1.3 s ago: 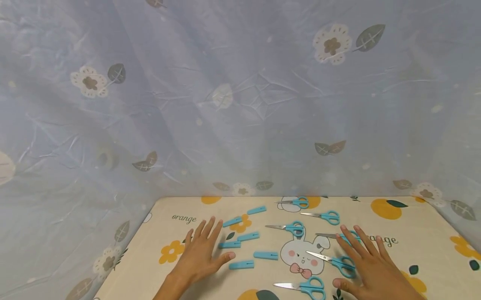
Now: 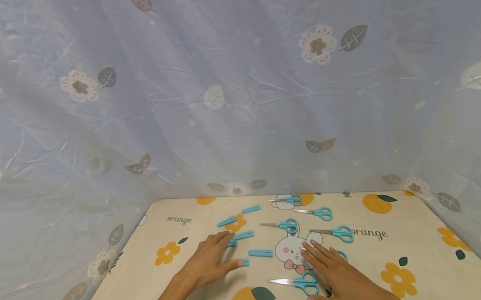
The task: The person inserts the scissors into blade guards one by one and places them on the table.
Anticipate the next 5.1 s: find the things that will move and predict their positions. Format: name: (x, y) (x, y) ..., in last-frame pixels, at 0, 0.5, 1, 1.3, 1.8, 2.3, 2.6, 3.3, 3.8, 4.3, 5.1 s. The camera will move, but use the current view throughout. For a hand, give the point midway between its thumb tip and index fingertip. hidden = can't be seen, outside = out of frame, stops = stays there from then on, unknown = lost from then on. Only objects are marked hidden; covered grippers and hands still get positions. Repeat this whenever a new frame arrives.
blue-handled scissors: (297, 283) (297, 283) (297, 283) (297, 283) (296, 284) (298, 282) (300, 280) (302, 274) (302, 272) stops
blue blade guard: (243, 262) (243, 262) (243, 262) (243, 262) (239, 264) (238, 266) (238, 266) (247, 268) (252, 266) (259, 267) (264, 269)
left hand: (238, 245) (241, 250) (242, 257) (241, 262) (239, 265) (236, 265) (237, 266) (246, 268) (250, 264) (257, 266) (260, 269)
right hand: (301, 270) (296, 276) (297, 283) (298, 286) (298, 286) (299, 284) (300, 281) (304, 272) (304, 267) stops

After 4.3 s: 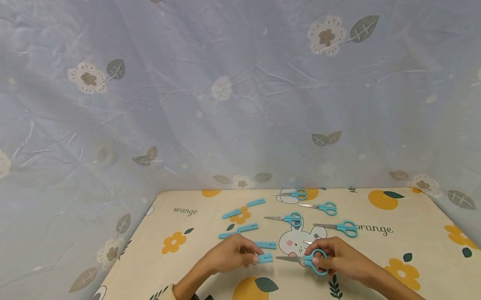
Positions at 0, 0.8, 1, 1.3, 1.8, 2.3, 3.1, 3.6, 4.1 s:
blue-handled scissors: (305, 261) (304, 262) (302, 263) (299, 263) (297, 264) (296, 265) (295, 266) stops
blue blade guard: (263, 258) (268, 261) (269, 263) (273, 264) (278, 265) (279, 266) stops
left hand: (260, 257) (264, 260) (266, 262) (269, 263) (273, 264) stops
right hand: (307, 257) (306, 257) (304, 259) (300, 258) (297, 261) (296, 261) (297, 262) (294, 262) (290, 264)

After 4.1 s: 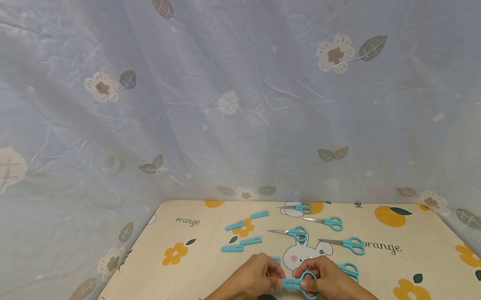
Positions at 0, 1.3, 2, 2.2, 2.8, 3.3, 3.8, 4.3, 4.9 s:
blue-handled scissors: (298, 284) (273, 290) (268, 292) stops
blue blade guard: (286, 284) (264, 288) (258, 291) (253, 292) stops
left hand: (280, 282) (259, 288) (253, 287) (252, 283) (255, 268) (261, 263) (267, 255) (270, 256) (269, 259)
right hand: (295, 279) (306, 285) (316, 281) (322, 278) (329, 265) (334, 261) (334, 265) (333, 268) (335, 272)

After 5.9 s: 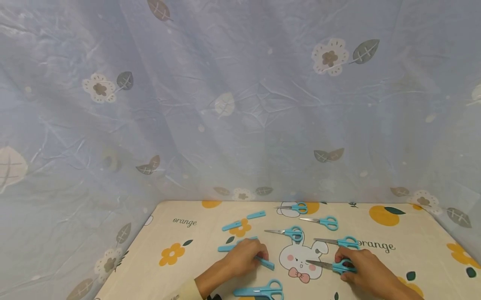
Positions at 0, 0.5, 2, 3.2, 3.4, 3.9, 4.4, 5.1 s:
blue-handled scissors: (334, 267) (334, 262) (320, 257) (316, 260) (315, 261) (317, 263) (309, 266) (308, 265)
blue blade guard: (265, 262) (265, 259) (273, 257) (278, 260) (279, 261) (281, 263) (282, 266) (285, 265)
left hand: (260, 260) (262, 259) (268, 255) (274, 258) (274, 259) (276, 261) (277, 263) (279, 264)
right hand: (335, 269) (333, 262) (322, 253) (317, 256) (316, 257) (315, 259) (310, 261) (307, 261)

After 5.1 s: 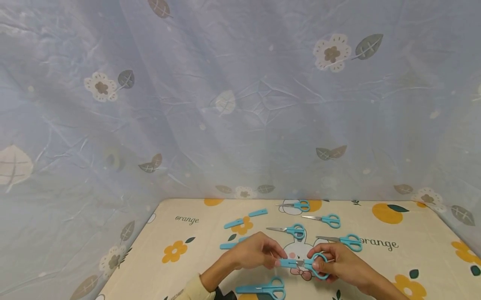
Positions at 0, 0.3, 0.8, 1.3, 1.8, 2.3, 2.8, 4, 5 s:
left hand: (281, 261) (281, 260) (283, 260) (284, 260) (284, 257) (285, 258) (285, 257) (291, 257) (288, 262)

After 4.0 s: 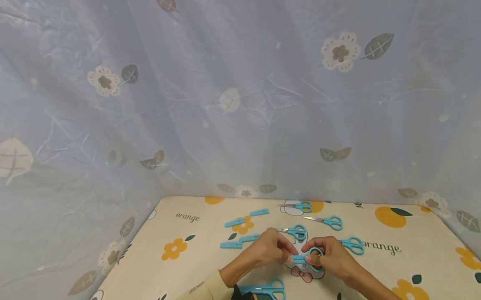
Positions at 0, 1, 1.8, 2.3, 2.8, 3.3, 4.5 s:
blue-handled scissors: (305, 259) (304, 266) (299, 270) (291, 270) stops
blue blade guard: (295, 259) (293, 265) (287, 268) (279, 268) (273, 267) stops
left hand: (292, 258) (289, 264) (284, 266) (275, 266) (266, 266) (253, 259) (230, 239)
right hand: (304, 255) (306, 260) (312, 261) (307, 259) (315, 262) (324, 263) (351, 249)

